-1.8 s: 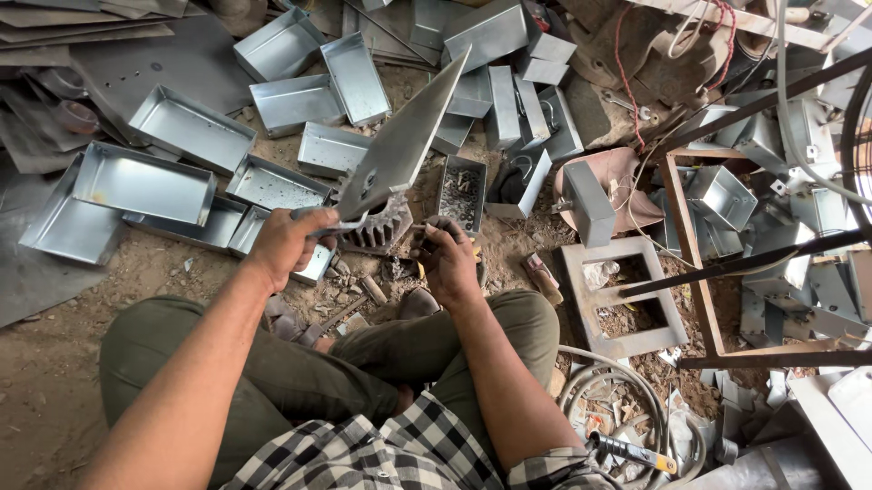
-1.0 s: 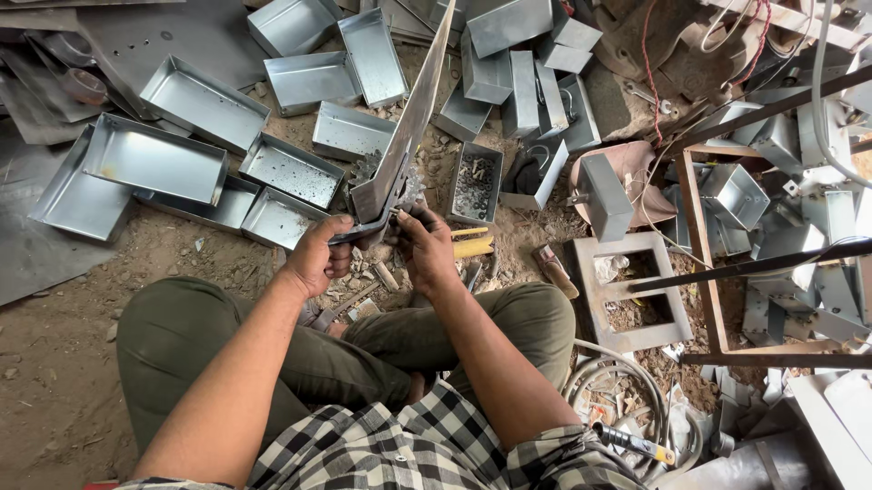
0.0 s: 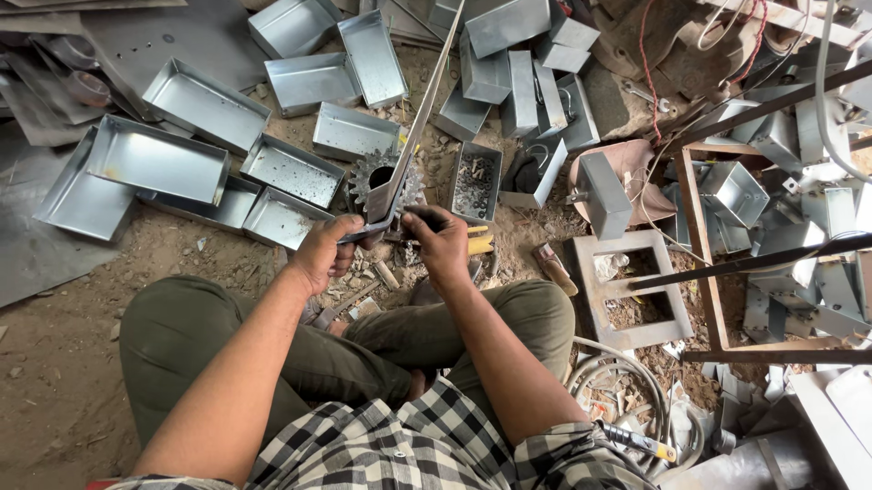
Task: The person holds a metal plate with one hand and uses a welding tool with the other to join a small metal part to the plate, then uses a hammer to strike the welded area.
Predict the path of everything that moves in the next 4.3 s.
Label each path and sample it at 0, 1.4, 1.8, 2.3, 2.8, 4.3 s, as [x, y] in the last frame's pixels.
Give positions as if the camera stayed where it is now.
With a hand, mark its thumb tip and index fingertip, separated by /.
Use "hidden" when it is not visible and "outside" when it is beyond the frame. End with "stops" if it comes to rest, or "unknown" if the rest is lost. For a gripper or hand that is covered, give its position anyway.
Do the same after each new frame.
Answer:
square metal plate with pipe bracket: [416, 125] [434, 123] [457, 161] [435, 142] [403, 153] [404, 138]
left hand: [355, 219]/[365, 242] [370, 221]/[374, 247] [411, 229]/[398, 241] [395, 212]/[375, 229] [388, 218]/[358, 230] [382, 227]/[352, 229]
right hand: [406, 218]/[404, 209] [416, 214]/[412, 213] [431, 227]/[427, 229] [408, 212]/[404, 215] [387, 228]/[380, 212] [661, 315]/[768, 326]

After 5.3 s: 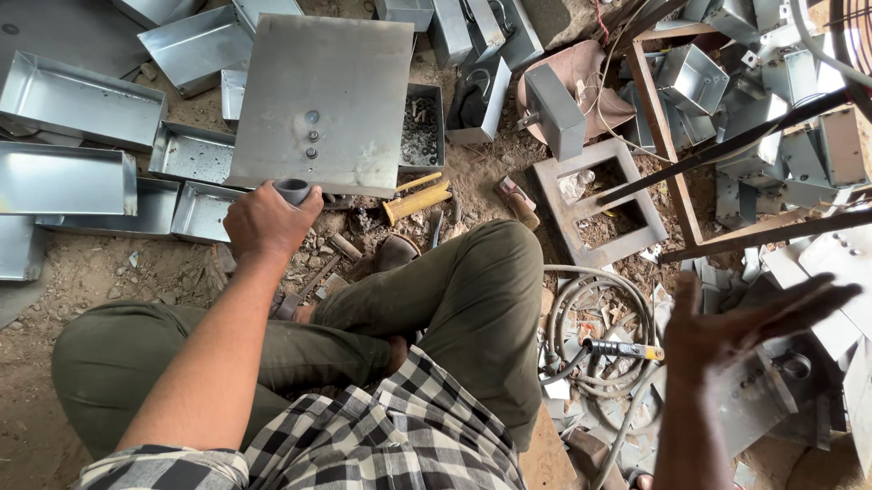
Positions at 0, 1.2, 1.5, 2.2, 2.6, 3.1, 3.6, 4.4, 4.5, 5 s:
ball-peen hammer with wooden handle: [518, 203] [523, 204] [542, 203] [345, 183] [329, 180] [303, 173] [301, 158] [301, 178] [316, 171] [337, 181]
left hand: [319, 193]/[287, 206] [317, 200]/[286, 213] [317, 201]/[287, 210] [320, 201]/[295, 208] [325, 203]/[298, 212] [321, 206]/[298, 214] [320, 208]/[303, 208] [318, 210]/[298, 221] [320, 210]/[290, 201] [323, 209]/[294, 212]
right hand: [691, 279]/[815, 289] [517, 181]/[507, 189] [547, 201]/[541, 196] [396, 243]/[384, 187] [386, 231]/[369, 183] [371, 211]/[348, 167] [362, 205]/[355, 161] [349, 217]/[335, 181] [369, 224]/[361, 189] [387, 222]/[374, 186]

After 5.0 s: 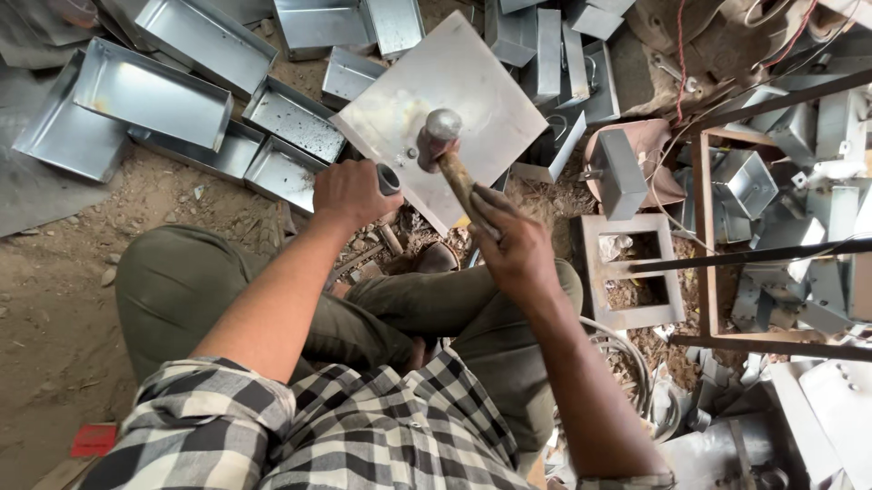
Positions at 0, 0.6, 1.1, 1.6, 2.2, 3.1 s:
square metal plate with pipe bracket: [439, 117] [425, 125] [428, 122] [428, 126] [434, 129] [447, 133]
ball-peen hammer with wooden handle: [458, 177] [434, 177] [436, 161] [538, 207] [553, 256] [569, 253]
left hand: [400, 198]/[374, 192] [404, 203]/[366, 197] [397, 196]/[375, 188] [393, 195]/[370, 194] [393, 199]/[345, 177] [367, 201]/[411, 196]
right hand: [471, 227]/[471, 191] [440, 211]/[443, 187] [441, 203]/[443, 170] [539, 233]/[556, 208] [562, 281]/[561, 268] [420, 252]/[424, 229]

